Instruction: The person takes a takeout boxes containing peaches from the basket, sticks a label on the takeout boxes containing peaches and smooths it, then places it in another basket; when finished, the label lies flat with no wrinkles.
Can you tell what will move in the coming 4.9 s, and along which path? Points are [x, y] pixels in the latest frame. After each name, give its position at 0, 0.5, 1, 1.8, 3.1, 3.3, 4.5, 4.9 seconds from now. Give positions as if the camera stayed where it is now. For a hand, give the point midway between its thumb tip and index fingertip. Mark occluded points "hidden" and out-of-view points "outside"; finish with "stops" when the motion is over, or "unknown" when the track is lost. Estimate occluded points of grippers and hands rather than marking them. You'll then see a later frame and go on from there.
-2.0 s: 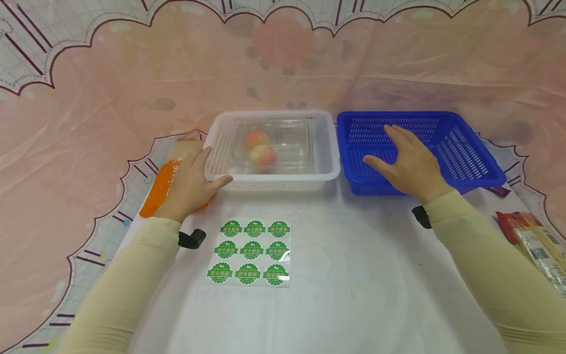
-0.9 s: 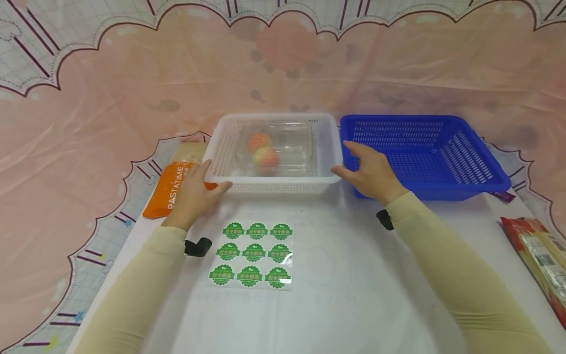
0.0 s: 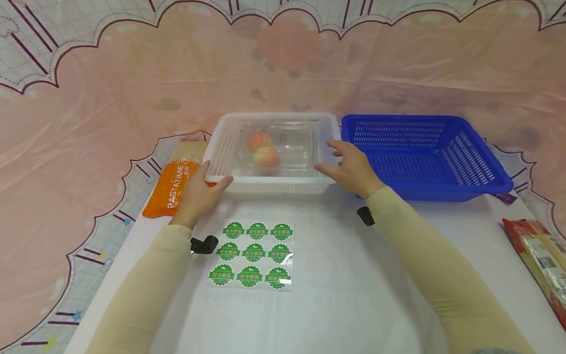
clear takeout box with peaches: [278, 148] [278, 148] [278, 148] [278, 148] [278, 148] [278, 148] [278, 148] [261, 145]
right hand: [315, 154] [304, 152] [298, 151] [291, 153] [286, 156] [287, 153] [287, 146] [285, 148]

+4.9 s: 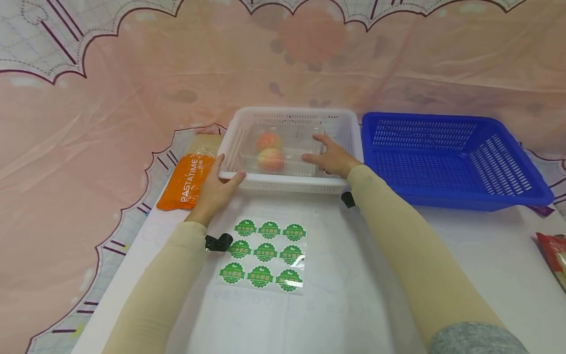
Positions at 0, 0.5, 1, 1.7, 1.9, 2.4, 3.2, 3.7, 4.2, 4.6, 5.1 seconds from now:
clear takeout box with peaches: [282, 148] [283, 146] [284, 143] [292, 141] [294, 138] [315, 137] [337, 158] [356, 178] [373, 198] [381, 210] [389, 224]
right hand: [302, 146] [303, 143] [306, 140] [321, 129] [328, 127] [349, 124] [376, 141] [390, 162] [407, 182] [420, 195] [428, 210]

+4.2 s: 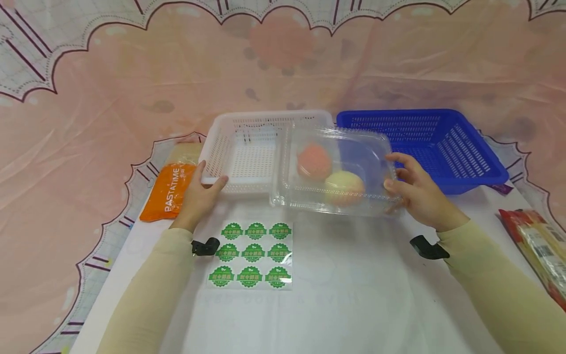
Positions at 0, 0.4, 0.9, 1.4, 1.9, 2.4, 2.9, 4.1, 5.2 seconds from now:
clear takeout box with peaches: [337, 171] [347, 183] [356, 198] [362, 213] [363, 225] [363, 229] [362, 227] [358, 222] [357, 221]
right hand: [379, 169] [391, 181] [400, 194] [405, 209] [404, 221] [402, 224] [398, 223] [391, 214] [399, 214]

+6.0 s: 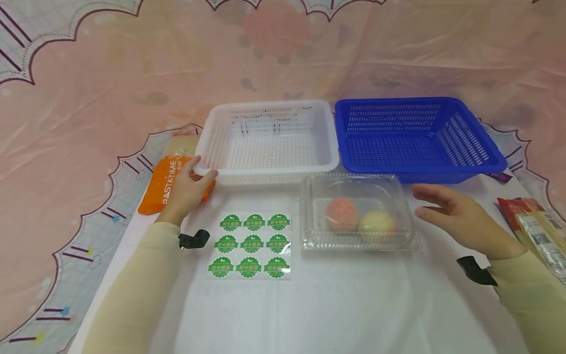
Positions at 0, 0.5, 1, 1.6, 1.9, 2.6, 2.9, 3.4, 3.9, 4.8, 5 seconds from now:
left hand: [202, 162] [193, 167] [200, 188] [212, 212] [218, 219] [222, 221] [222, 221] [223, 220] [223, 225] [219, 210] [219, 208]
right hand: [408, 200] [390, 199] [362, 201] [334, 208] [322, 213] unknown

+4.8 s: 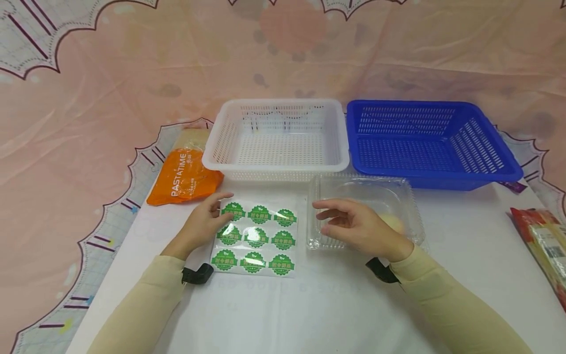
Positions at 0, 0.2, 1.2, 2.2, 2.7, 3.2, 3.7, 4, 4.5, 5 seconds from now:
round green label: [233, 211] [233, 209] [235, 208] [239, 212] [241, 212] [240, 212] [240, 212] [241, 211] [242, 209] [253, 213]
left hand: [228, 205] [227, 203] [230, 202] [234, 208] [235, 209] [235, 210] [235, 210] [235, 211] [238, 211] [233, 207]
right hand: [313, 218] [312, 218] [281, 218] [246, 214] [245, 215] [244, 216] [245, 216] [245, 215] [247, 211] [254, 212]

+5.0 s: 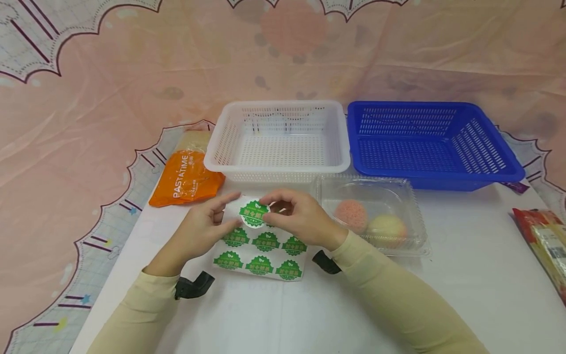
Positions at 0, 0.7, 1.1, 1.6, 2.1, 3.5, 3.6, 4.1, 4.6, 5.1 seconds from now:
sheet of green labels: [264, 238] [260, 238] [256, 237] [254, 237] [254, 237] [250, 237] stops
round green label: [254, 213] [270, 211] [279, 209] [293, 206] [311, 204] [371, 206] [374, 205] [381, 203] [383, 205] [372, 208]
right hand: [256, 213] [272, 211] [279, 209] [293, 207] [309, 204] [370, 204] [372, 203] [379, 202] [382, 204] [372, 208]

